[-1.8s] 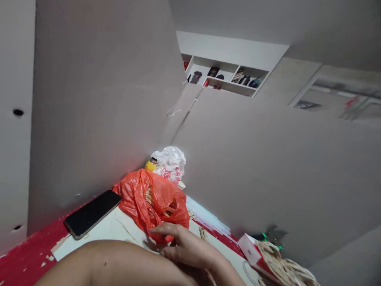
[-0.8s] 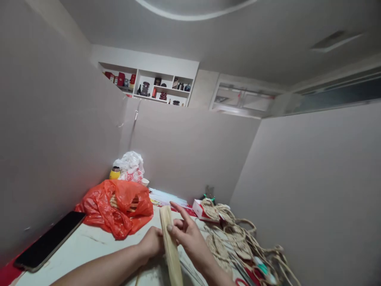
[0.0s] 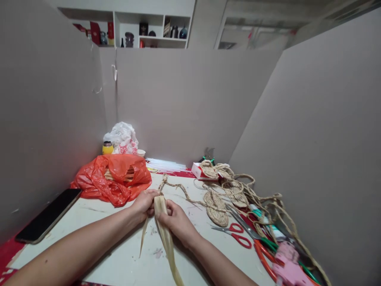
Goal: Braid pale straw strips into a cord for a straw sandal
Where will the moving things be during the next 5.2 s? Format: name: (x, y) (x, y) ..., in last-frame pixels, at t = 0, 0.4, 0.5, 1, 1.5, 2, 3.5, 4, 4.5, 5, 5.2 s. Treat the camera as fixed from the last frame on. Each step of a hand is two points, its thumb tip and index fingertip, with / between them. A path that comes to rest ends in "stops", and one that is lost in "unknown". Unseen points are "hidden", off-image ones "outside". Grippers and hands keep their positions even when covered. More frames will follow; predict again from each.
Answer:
wide pale straw husk: (166, 234) (170, 240) (173, 241) (171, 249) (170, 254) (171, 258) (176, 257) (177, 217) (92, 204) stops
narrow pale straw strip: hidden hidden hidden hidden hidden hidden hidden hidden (153, 170) (166, 201) (167, 200)
right hand: (157, 215)/(156, 208) (162, 205)/(159, 205) (163, 206)/(159, 203) (152, 218)/(156, 222) (156, 212)/(161, 220) (158, 211)/(163, 221) unknown

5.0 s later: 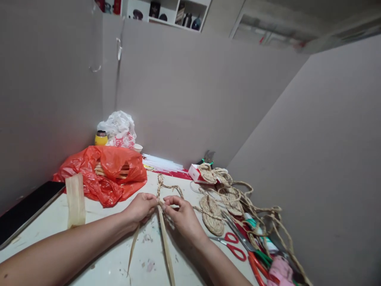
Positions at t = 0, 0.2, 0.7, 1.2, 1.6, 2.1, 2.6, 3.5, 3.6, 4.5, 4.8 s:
narrow pale straw strip: (163, 205) (164, 203) (165, 203) (166, 204) (167, 206) (167, 203) (166, 203) (165, 200) (165, 200) (165, 203) (191, 248)
left hand: (163, 199)/(157, 205) (164, 198)/(159, 205) (165, 196)/(161, 205) (166, 197)/(161, 208) (167, 197)/(164, 207) (167, 197)/(166, 209) (167, 198)/(163, 206) (164, 199)/(161, 206) (164, 199)/(163, 206) stops
right hand: (162, 204)/(167, 208) (163, 204)/(168, 208) (166, 204)/(170, 202) (167, 204)/(169, 209) (166, 201)/(169, 205) (165, 201)/(168, 209) (165, 201)/(169, 213) (170, 198)/(168, 197) (170, 201)/(167, 201) (167, 203)/(168, 202) (165, 205)/(169, 216)

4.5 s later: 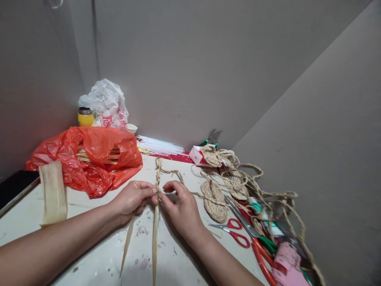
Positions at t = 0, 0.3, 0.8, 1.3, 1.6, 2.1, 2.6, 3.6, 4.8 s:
narrow pale straw strip: (160, 193) (190, 245) (188, 238) (170, 241) (157, 241) (133, 241) hidden hidden hidden
right hand: (162, 193)/(163, 192) (160, 195)/(165, 208) (161, 194)/(155, 204) (156, 198)/(159, 210) (155, 201)/(161, 214) (163, 188)/(163, 204) (157, 192)/(158, 203) (156, 197)/(163, 209) (157, 201)/(160, 211)

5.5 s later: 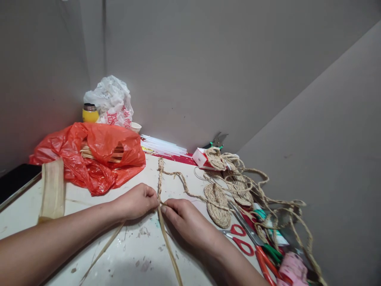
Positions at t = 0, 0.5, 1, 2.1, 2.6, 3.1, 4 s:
braided straw cord: (160, 183) (160, 183) (159, 182) (158, 184) (157, 183) (158, 185) (157, 193)
left hand: (162, 203)/(154, 209) (161, 203)/(157, 212) (164, 201)/(157, 206) (160, 217)/(162, 214) (157, 202)/(155, 214) (160, 208)/(154, 216) (165, 216)/(153, 213)
right hand: (163, 208)/(168, 221) (156, 210)/(154, 225) (166, 190)/(164, 200) (155, 208)/(163, 215) (156, 208)/(160, 217) (157, 212)/(165, 223) (162, 208)/(170, 224)

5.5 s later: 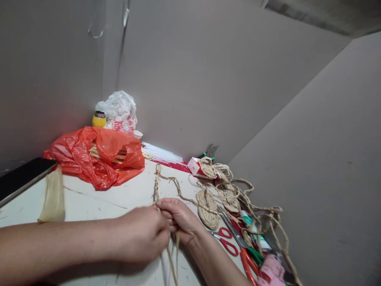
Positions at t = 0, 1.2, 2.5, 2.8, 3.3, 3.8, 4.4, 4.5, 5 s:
left hand: (163, 227)/(157, 237) (159, 206)/(152, 213) (159, 208)/(153, 210) (154, 208)/(147, 215) (165, 241)/(153, 241) (158, 200)/(155, 213) (159, 208)/(153, 215) (159, 208)/(152, 216) (160, 210)/(151, 213)
right hand: (156, 204)/(157, 210) (162, 207)/(166, 219) (157, 201)/(166, 214) (155, 201)/(160, 213) (157, 206)/(158, 213) (158, 206)/(159, 215) (159, 212)/(168, 221) (164, 213)/(172, 221) (154, 226)/(160, 241)

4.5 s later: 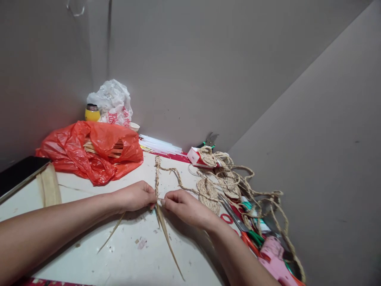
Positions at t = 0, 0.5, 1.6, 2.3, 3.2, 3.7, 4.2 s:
left hand: (159, 200)/(152, 208) (159, 202)/(151, 205) (155, 207)/(147, 216) unknown
right hand: (164, 204)/(172, 212) (154, 219)/(161, 232) (156, 203)/(161, 213) (153, 202)/(156, 209) (158, 205)/(160, 211) (162, 206)/(164, 217) (156, 212)/(157, 227)

